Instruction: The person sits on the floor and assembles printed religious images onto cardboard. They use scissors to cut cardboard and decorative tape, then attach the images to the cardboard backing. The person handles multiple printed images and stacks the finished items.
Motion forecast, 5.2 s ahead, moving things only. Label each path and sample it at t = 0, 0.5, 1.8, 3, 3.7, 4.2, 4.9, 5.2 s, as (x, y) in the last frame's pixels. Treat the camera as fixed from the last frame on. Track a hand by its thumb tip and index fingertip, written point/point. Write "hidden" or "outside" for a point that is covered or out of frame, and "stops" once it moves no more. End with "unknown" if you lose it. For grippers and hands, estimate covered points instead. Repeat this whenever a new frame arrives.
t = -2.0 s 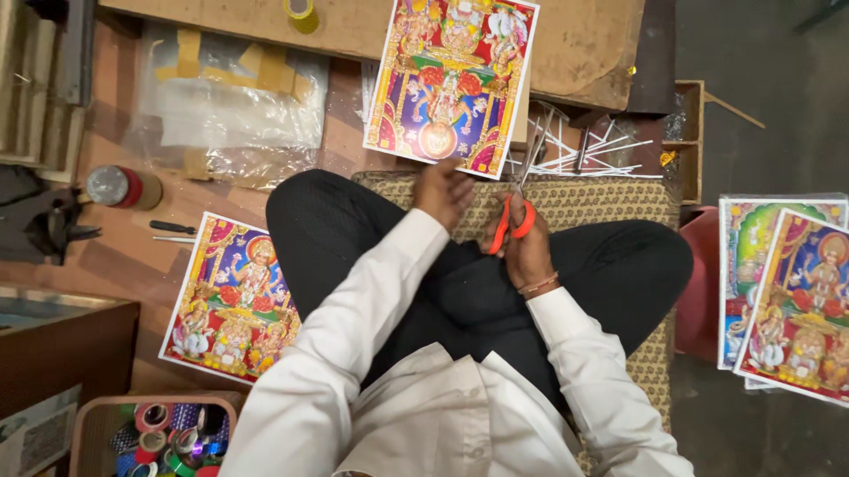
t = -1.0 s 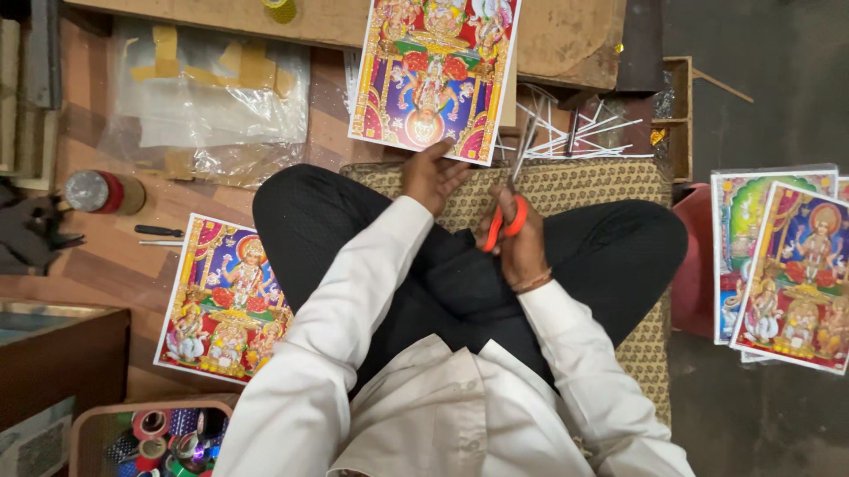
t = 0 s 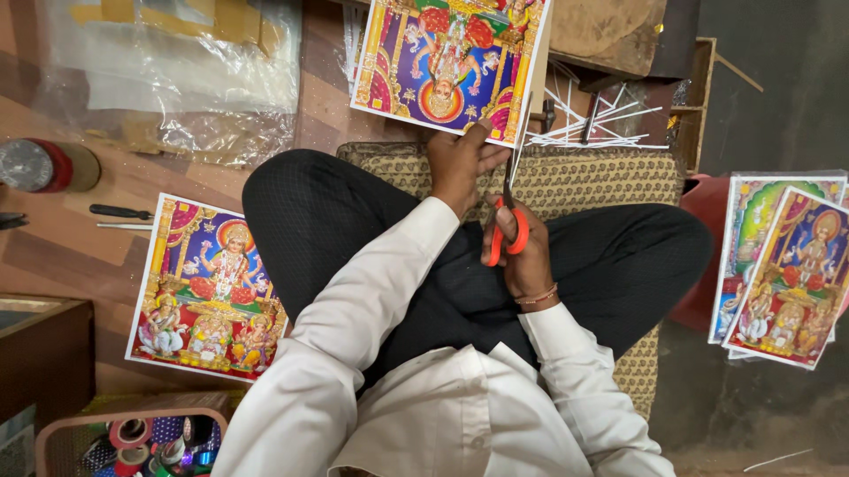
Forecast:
printed deity picture: (454, 40) (453, 37) (480, 42) (488, 57) (494, 58) stops
orange-handled scissors: (508, 203) (506, 208) (510, 212) (522, 206) (532, 188) (533, 187) (545, 175) (558, 158)
left hand: (485, 122)/(489, 119) (482, 124)/(483, 119) (493, 135)/(495, 128) (503, 151)/(507, 150) (505, 155)/(508, 149) (507, 153)/(509, 150) (508, 158)/(508, 152) (507, 165)/(507, 159)
right hand: (505, 210)/(487, 201) (497, 213)/(485, 202) (504, 209)/(493, 203) (527, 179)/(507, 186) (543, 160)/(522, 176) (540, 157)/(525, 173) (552, 142)/(533, 156) (563, 131)/(539, 146)

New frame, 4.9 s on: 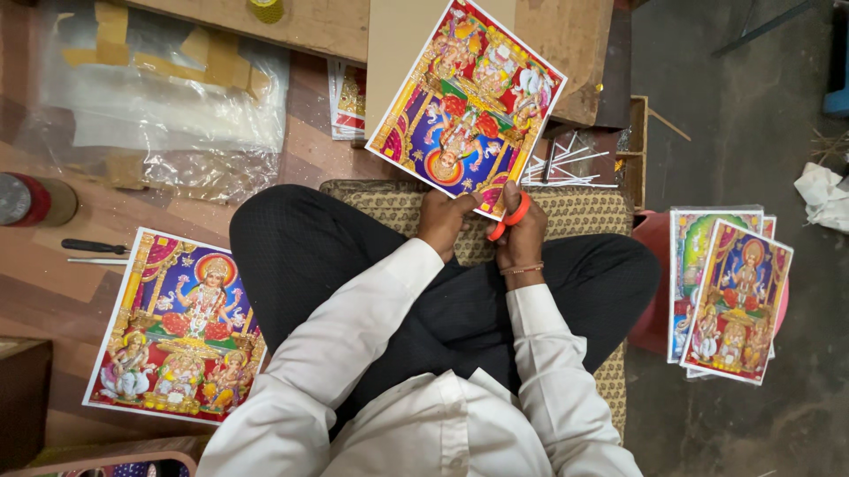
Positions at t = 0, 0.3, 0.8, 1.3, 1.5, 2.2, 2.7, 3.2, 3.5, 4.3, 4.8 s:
printed deity picture: (466, 111) (463, 114) (463, 112) (461, 120) (461, 119) (459, 133) (422, 103) (444, 106) (455, 101) (442, 102) (430, 100)
orange-handled scissors: (511, 212) (522, 197) (521, 193) (528, 189) (527, 188) (529, 183) (525, 187) (520, 204) (533, 233) (496, 248) (490, 248)
left hand: (478, 197)/(478, 192) (476, 203)/(477, 198) (476, 204)/(476, 199) (474, 209)/(473, 204) (473, 208)/(473, 205) (462, 218)/(462, 212) (418, 186)/(410, 175) (372, 129)/(332, 109) (450, 175)/(438, 184) (471, 173)/(471, 176) (475, 174)/(476, 169)
right hand: (516, 182)/(499, 195) (525, 173)/(505, 186) (524, 171)/(509, 186) (528, 166)/(514, 180) (529, 164)/(513, 180) (529, 163)/(517, 181) (519, 170)/(512, 177) (515, 197)/(504, 199) (532, 235)/(514, 221) (508, 246)/(473, 245) (496, 247)/(469, 245)

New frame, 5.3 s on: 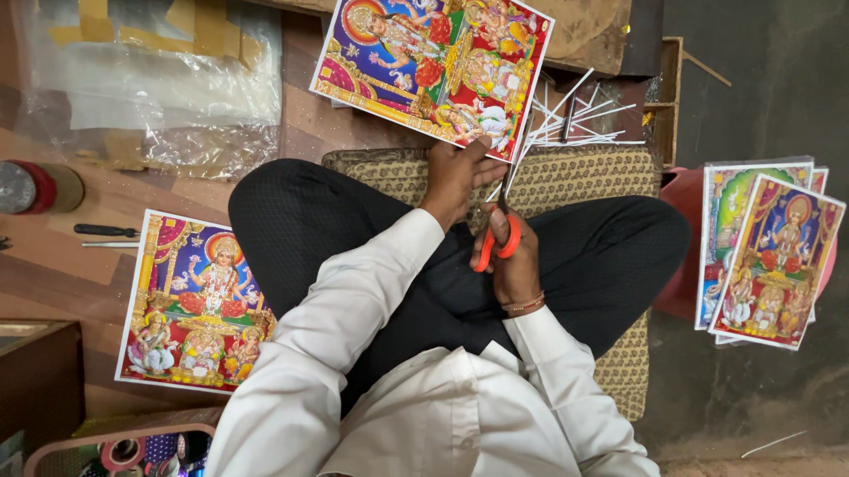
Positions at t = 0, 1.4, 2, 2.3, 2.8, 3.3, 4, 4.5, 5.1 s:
printed deity picture: (432, 56) (438, 60) (446, 63) (450, 65) (451, 68) (453, 67) (453, 70) (451, 74) (448, 43)
orange-handled scissors: (501, 216) (503, 213) (504, 219) (511, 211) (511, 209) (516, 196) (520, 188) (531, 177) (496, 211)
left hand: (486, 138)/(486, 129) (489, 144)/(493, 135) (491, 147)/(496, 138) (493, 154)/(498, 149) (495, 155)/(499, 150) (495, 160)/(497, 152) (493, 164)/(497, 155) (489, 171)/(488, 158) (445, 136)/(436, 111)
right hand: (500, 212)/(481, 210) (502, 204)/(485, 202) (503, 196)/(489, 200) (518, 184)/(494, 187) (517, 182)/(498, 193) (529, 164)/(509, 182) (534, 154)/(517, 174) (543, 143)/(526, 166) (507, 177)/(500, 193)

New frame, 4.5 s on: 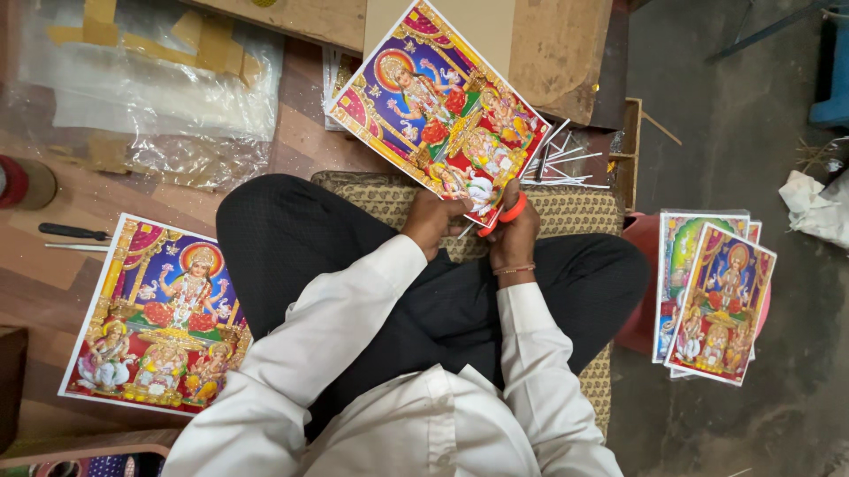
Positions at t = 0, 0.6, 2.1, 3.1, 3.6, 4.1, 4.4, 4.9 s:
printed deity picture: (439, 113) (439, 85) (434, 46) (439, 43) (440, 39) (435, 31) stops
orange-handled scissors: (509, 211) (473, 239) stops
left hand: (469, 203)/(468, 191) (430, 168)/(422, 144) (368, 136)/(369, 96) (374, 135)/(369, 92) (379, 129)/(373, 89) (302, 93)/(274, 60) (141, 137)/(145, 130) (219, 63)/(164, 7)
right hand: (520, 182)/(504, 201) (485, 211)/(477, 225) (467, 155)/(480, 114) (465, 155)/(488, 113) (471, 148)/(495, 108) (492, 120)/(532, 81) (404, 198)/(403, 184) (392, 209)/(393, 195)

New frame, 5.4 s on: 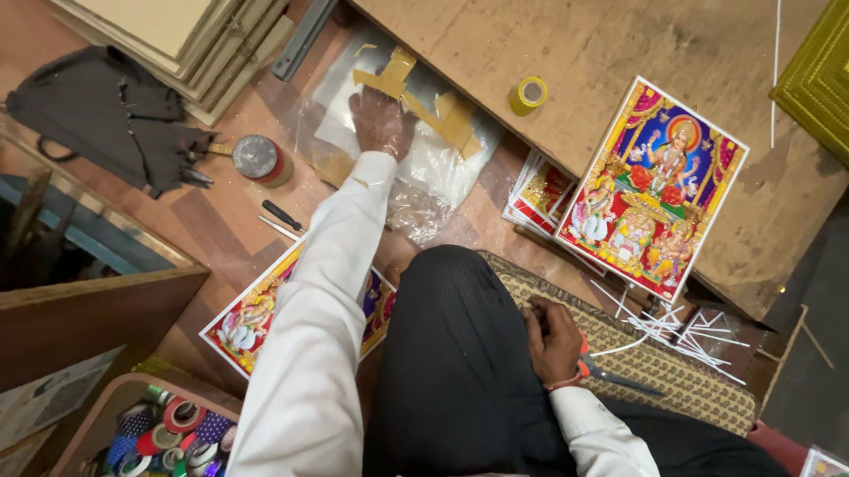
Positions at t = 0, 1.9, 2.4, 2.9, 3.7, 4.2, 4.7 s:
clear plastic sheet: hidden hidden hidden hidden (300, 174) (539, 214) (768, 253)
right hand: (528, 309)/(534, 299) (517, 310)/(528, 274) (519, 308)/(531, 280) (504, 308)/(516, 292) (517, 291)/(525, 282) (739, 292)/(741, 288) (812, 292)/(732, 260)

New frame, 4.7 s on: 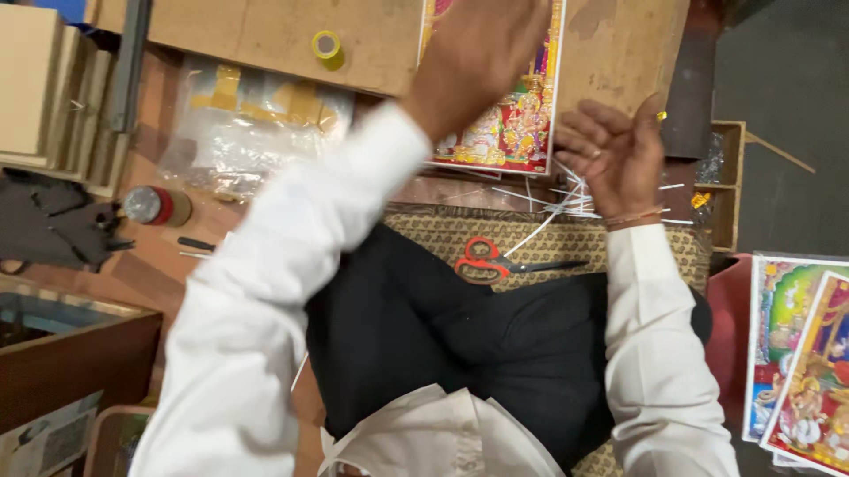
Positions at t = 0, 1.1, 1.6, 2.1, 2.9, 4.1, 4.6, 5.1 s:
printed deity picture: (511, 113) (487, 104) (487, 105) (492, 93) stops
clear plastic sheet: (544, 86) (486, 106) (486, 107) (491, 94) stops
left hand: (531, 30)/outside (426, 170)/(426, 132) (430, 171)/(427, 125) (434, 163)/(419, 100) (434, 159)/(431, 140) (430, 157)/(419, 106) (383, 128)/(376, 86) (327, 65)/(325, 37)
right hand: (657, 104)/(587, 110) (537, 173)/(555, 146) (535, 183)/(552, 148) (543, 172)/(563, 136) (549, 167)/(565, 139) (547, 164)/(559, 136) (564, 160)/(582, 128) (511, 198)/(516, 174)

